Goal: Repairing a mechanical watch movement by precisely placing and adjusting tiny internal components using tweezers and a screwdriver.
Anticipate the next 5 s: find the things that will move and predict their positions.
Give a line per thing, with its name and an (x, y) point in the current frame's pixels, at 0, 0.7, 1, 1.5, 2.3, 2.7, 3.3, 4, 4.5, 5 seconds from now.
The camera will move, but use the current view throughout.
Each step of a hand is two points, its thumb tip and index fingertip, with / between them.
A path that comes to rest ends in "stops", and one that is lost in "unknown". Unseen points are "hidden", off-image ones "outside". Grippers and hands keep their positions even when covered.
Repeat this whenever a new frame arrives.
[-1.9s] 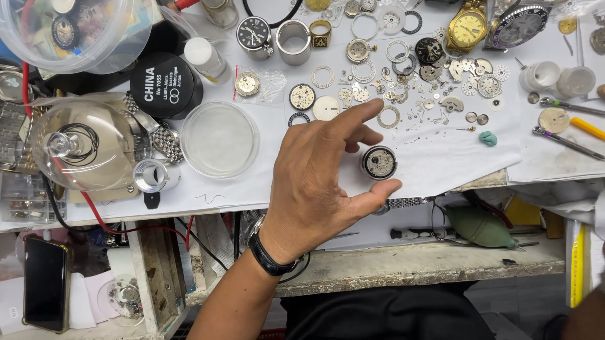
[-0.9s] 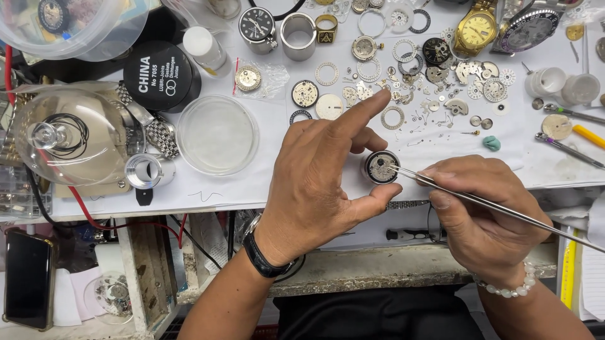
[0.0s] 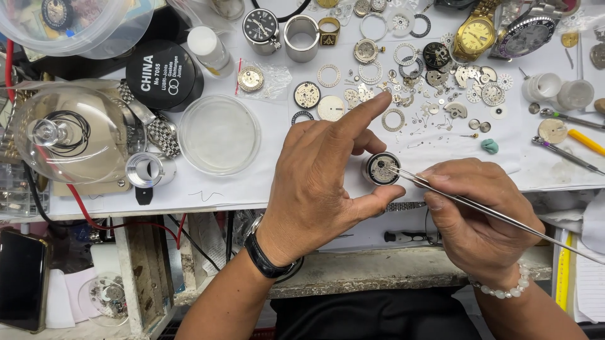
steel tweezers: (501, 218) (518, 193) (512, 194) (501, 206) (498, 207) (498, 209) (497, 210) (499, 207) stops
tiny dark watch gear: (381, 164) (419, 143) (410, 143) (393, 164) (381, 165) stops
right hand: (429, 190)/(438, 179) (465, 165)/(479, 163) (450, 165)/(461, 159) (442, 186)/(454, 177) (428, 185)/(440, 175) (428, 185)/(438, 176) (427, 186)/(439, 176) (431, 185)/(444, 176) stops

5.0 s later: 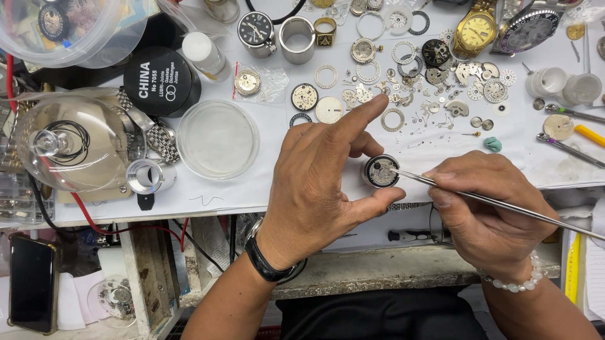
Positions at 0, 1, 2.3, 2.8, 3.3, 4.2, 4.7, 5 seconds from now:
watch movement in round holder: (382, 172) (383, 176) (381, 172) (382, 172) (382, 172) (384, 170) (382, 154) (382, 154)
steel tweezers: (501, 205) (505, 192) (500, 204) (499, 204) (498, 204) (503, 192) (511, 174) (517, 203)
left hand: (405, 192)/(377, 105) (406, 191)/(380, 114) (406, 190)/(377, 109) (405, 190)/(378, 109) (407, 192)/(376, 109) (407, 191)/(377, 110) (422, 202)/(372, 118) (285, 87)/outside
right hand: (433, 184)/(445, 177) (455, 184)/(465, 174) (425, 187)/(436, 176) (428, 185)/(438, 175) (427, 184)/(437, 175) (452, 182)/(463, 174) (489, 179)/(494, 158) (493, 192)/(506, 170)

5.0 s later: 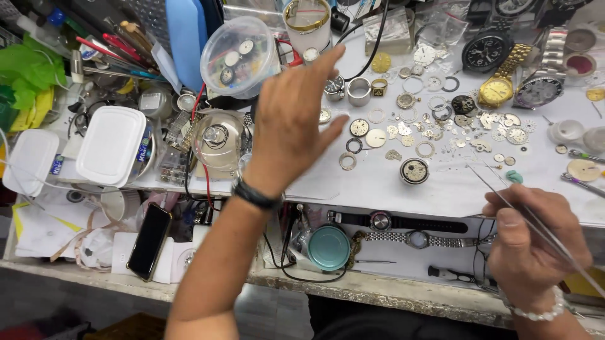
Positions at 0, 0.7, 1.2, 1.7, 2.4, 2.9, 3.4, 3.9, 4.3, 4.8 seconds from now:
steel tweezers: (529, 221) (512, 222) (519, 232) (515, 230) (499, 229) (481, 265) (466, 294) (469, 288) (485, 308) (595, 311)
black watch dial on metal holder: (335, 87) (334, 85) (371, 181) (375, 177) stops
left hand: (347, 115)/(338, 57) (335, 97)/(348, 48) (358, 181)/(397, 156) (400, 204)/(347, 140) (391, 194)/(342, 144) (351, 246)/(345, 248) (334, 252)/(322, 232) (290, 228)/(298, 211) (334, 241)/(330, 219) (395, 279)/(389, 266)
right hand: (508, 210)/(519, 192) (493, 212)/(503, 203) (499, 212)/(507, 199) (496, 211)/(505, 200) (484, 217)/(490, 205) (574, 277)/(549, 265) (442, 276)/(438, 264) (444, 273)/(438, 258) (455, 281)/(449, 265) (553, 291)/(530, 273)

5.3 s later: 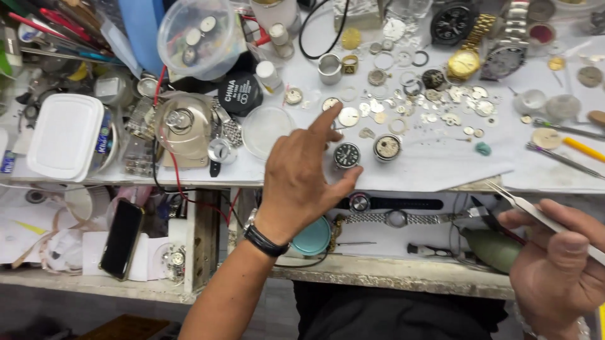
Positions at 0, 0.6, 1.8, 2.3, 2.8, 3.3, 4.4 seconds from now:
watch movement in round holder: (387, 147) (387, 147) (387, 147) (387, 147) (393, 154) (393, 149) (398, 163)
steel tweezers: (550, 223) (529, 203) (532, 202) (477, 203) (469, 203) (477, 210) (570, 183)
black watch dial on metal holder: (346, 157) (296, 68) (302, 65) stops
left hand: (355, 165)/(333, 110) (307, 79)/(287, 16) (399, 154)/(378, 85) (406, 164)/(377, 96) (406, 164)/(382, 102) (405, 162)/(382, 98) (412, 182)/(396, 111)
right hand: (572, 232)/(553, 211) (558, 224)/(533, 197) (517, 194)/(514, 169) (460, 196)/(466, 175) (453, 196)/(457, 177) (454, 195)/(459, 178) (535, 191)/(557, 164)

